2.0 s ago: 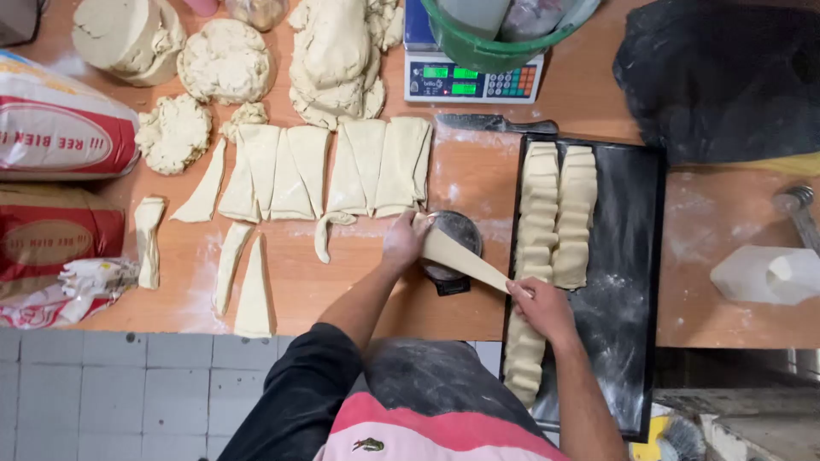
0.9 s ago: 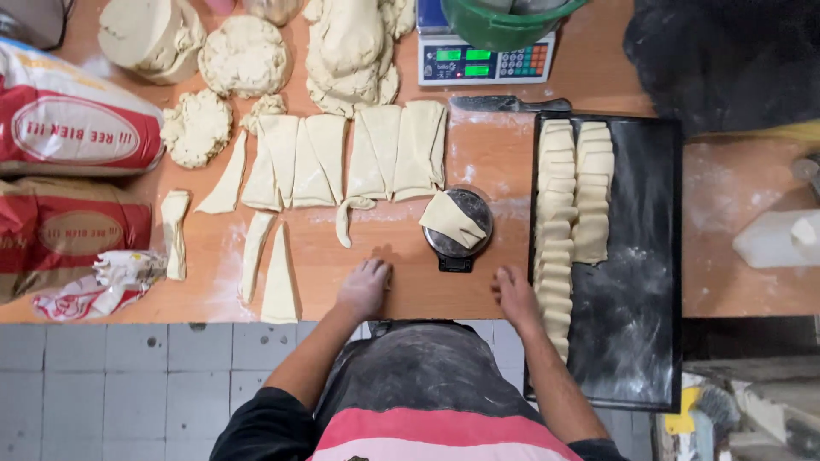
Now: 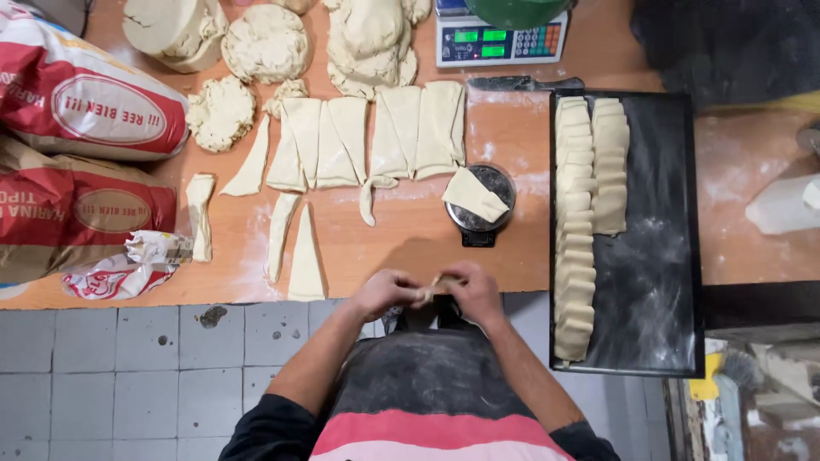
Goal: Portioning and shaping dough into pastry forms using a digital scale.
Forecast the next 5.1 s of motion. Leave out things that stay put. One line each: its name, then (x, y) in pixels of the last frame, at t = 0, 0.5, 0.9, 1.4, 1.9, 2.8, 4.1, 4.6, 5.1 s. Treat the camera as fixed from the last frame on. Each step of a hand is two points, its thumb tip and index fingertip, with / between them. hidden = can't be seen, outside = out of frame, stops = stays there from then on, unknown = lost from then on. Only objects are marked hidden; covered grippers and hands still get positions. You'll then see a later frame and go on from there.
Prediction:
dough triangle: (474, 196) (474, 196) (474, 196) (474, 196) (474, 196) (464, 182) (571, 229) (635, 233) (632, 219)
small dough scrap: (430, 291) (424, 306) (451, 276) (459, 276) (423, 261) hidden hidden hidden hidden
left hand: (420, 289)/(423, 287) (420, 310)/(421, 298) (441, 284)/(433, 274) (448, 285)/(445, 277) (419, 267)/(419, 257) (457, 220)/(455, 184) (538, 219)/(551, 206) (619, 229)/(628, 212) (533, 205)/(532, 190)
right hand: (445, 281)/(444, 271) (457, 225)/(447, 210) (448, 293)/(447, 271) (458, 291)/(454, 277) (461, 281)/(455, 265) (473, 211)/(485, 200) (565, 237)/(567, 225) (611, 259)/(624, 259) (608, 234)/(631, 221)

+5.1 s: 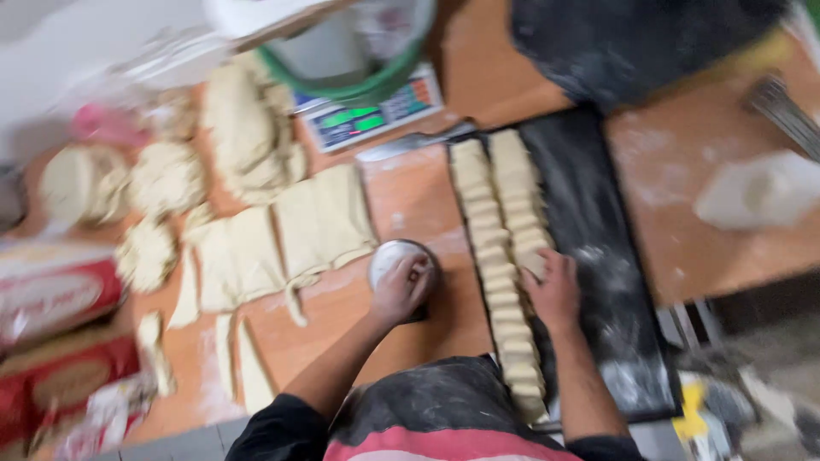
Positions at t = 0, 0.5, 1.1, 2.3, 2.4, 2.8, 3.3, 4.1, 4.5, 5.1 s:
dough triangle: (533, 256) (494, 273) stops
dough triangle: (254, 374) (254, 374) (264, 383) (328, 355) (339, 350) (364, 355) (392, 319) (362, 276) (351, 290) (351, 290)
small dough scrap: hidden (263, 363) (263, 363) (263, 363) (263, 363) (263, 363) (263, 363) (281, 341) (288, 332) (351, 415)
left hand: (427, 274)/(422, 258) (307, 374)/(306, 365) (269, 413)/(249, 403) (327, 373)/(319, 345) (331, 375)/(335, 351) (360, 316)/(373, 330) (366, 282)/(365, 295) (349, 299)/(328, 278) (320, 317)/(314, 314) (283, 315)/(263, 311)
right hand: (523, 270)/(541, 251) (370, 298)/(372, 281) (320, 344)/(319, 336) (325, 371)/(326, 337) (340, 369)/(350, 326) (351, 348)/(351, 340) (406, 321)/(415, 326) (390, 286)/(400, 282) (411, 304)/(422, 296) (404, 383)/(404, 375)

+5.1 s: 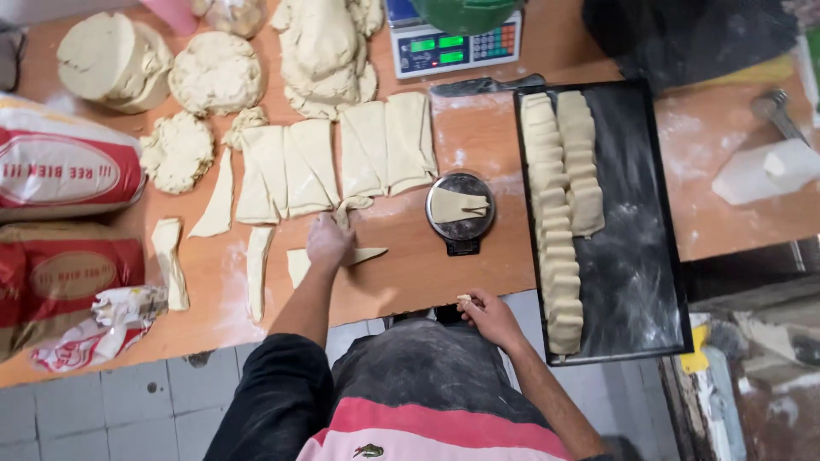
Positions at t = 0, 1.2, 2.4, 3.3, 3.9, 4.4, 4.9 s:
curved dough strip: (346, 211) (440, 274) (443, 281) (433, 302) (416, 298) (432, 292) (438, 294)
small dough scrap: (464, 298) (464, 229) hidden hidden hidden hidden hidden
left hand: (349, 221)/(328, 215) (444, 278)/(438, 289) (434, 285)/(427, 296) (437, 296)/(439, 301) (422, 300)/(418, 302) (434, 295)/(426, 290) (442, 296)/(431, 299)
right hand: (464, 302)/(461, 297) (461, 224)/(464, 231) (443, 288)/(436, 276) (456, 259)/(453, 253) (472, 218)/(470, 203) (446, 298)/(442, 281) (445, 303)/(444, 292)

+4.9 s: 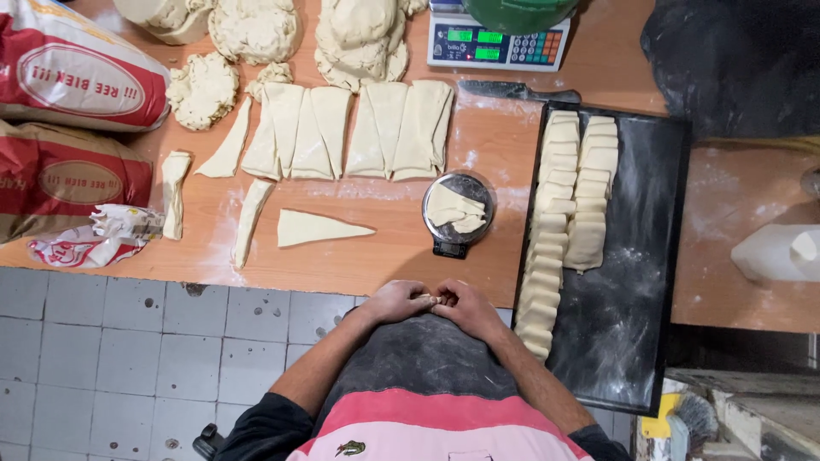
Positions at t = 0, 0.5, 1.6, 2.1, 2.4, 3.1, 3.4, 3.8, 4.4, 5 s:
curved dough strip: (429, 298) (423, 295) (413, 304) (391, 310) (410, 304) (420, 306) (414, 298) hidden hidden hidden
left hand: (433, 301)/(424, 301) (433, 297)/(424, 297) (416, 309)/(412, 298) (398, 313)/(393, 307) (412, 303)/(406, 288) (421, 303)/(417, 299) (415, 297)/(412, 294) (409, 253)/(409, 249) (443, 217)/(442, 215) (444, 207)/(443, 203)
right hand: (435, 308)/(437, 297) (449, 287)/(449, 285) (428, 260)/(421, 242) (443, 243)/(446, 234) (426, 300)/(422, 287) (430, 316)/(424, 301) (426, 305)/(426, 294) (486, 231)/(494, 224) (512, 228)/(513, 216) (474, 216)/(477, 209)

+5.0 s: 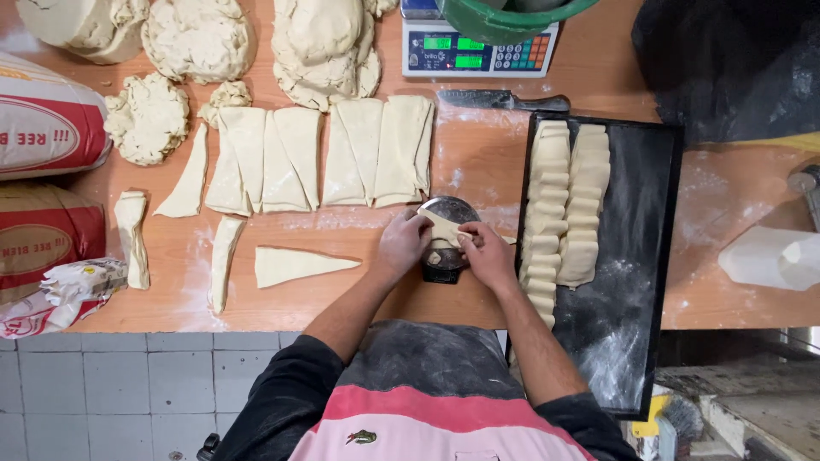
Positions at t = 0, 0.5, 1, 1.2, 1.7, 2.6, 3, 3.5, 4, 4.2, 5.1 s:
dough triangle: (446, 229) (440, 227) (442, 228) (439, 232) (437, 233) (446, 227) (437, 226) (439, 225) (460, 236) (456, 236) (465, 244)
left hand: (430, 229)/(428, 225) (437, 254)/(442, 234) (432, 253)/(437, 238) (425, 262)/(430, 249) (417, 262)/(422, 245) (411, 252)/(422, 239) (414, 265)/(427, 241) (419, 252)/(427, 235) (441, 258)/(448, 234) (449, 278)/(463, 245) (435, 230)/(437, 215)
right hand: (460, 237)/(463, 229) (453, 235)/(457, 226) (447, 267)/(453, 231) (453, 261)/(456, 232) (439, 255)/(439, 235) (436, 246)/(437, 238) (437, 256)/(433, 241) (443, 251)/(439, 229) (463, 265)/(458, 242) (495, 251)/(491, 231) (512, 259)/(513, 256)

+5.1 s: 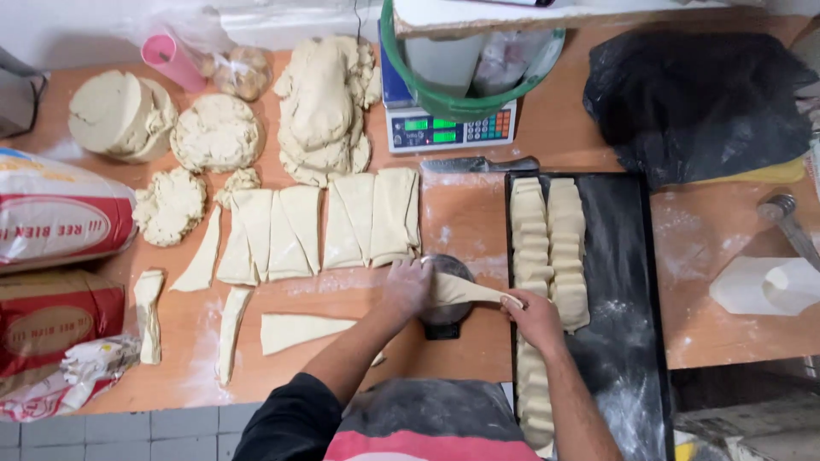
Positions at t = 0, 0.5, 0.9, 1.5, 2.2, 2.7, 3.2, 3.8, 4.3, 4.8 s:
dough triangle: (457, 289) (466, 289) (524, 349) (593, 328) (579, 305) stops
dough triangle: (299, 332) (299, 332) (299, 332) (299, 332) (299, 332) (315, 320) (307, 336) (310, 326) (403, 339) (449, 295)
left hand: (427, 278)/(428, 264) (464, 300)/(456, 292) (525, 314)/(521, 319) (614, 332)/(629, 303) (282, 354)/(276, 346) (293, 334)/(279, 329) (286, 357)/(276, 342) (290, 338)/(308, 334) (388, 328)/(389, 323) (415, 259)/(404, 259)
right hand: (502, 297)/(503, 295) (479, 311)/(480, 302) (540, 349)/(544, 336) (598, 351)/(613, 350) (391, 317)/(393, 308) (322, 349)/(318, 324) (295, 343)/(294, 333) (298, 356)/(295, 340) (396, 359)/(394, 362) (501, 328)/(502, 333)

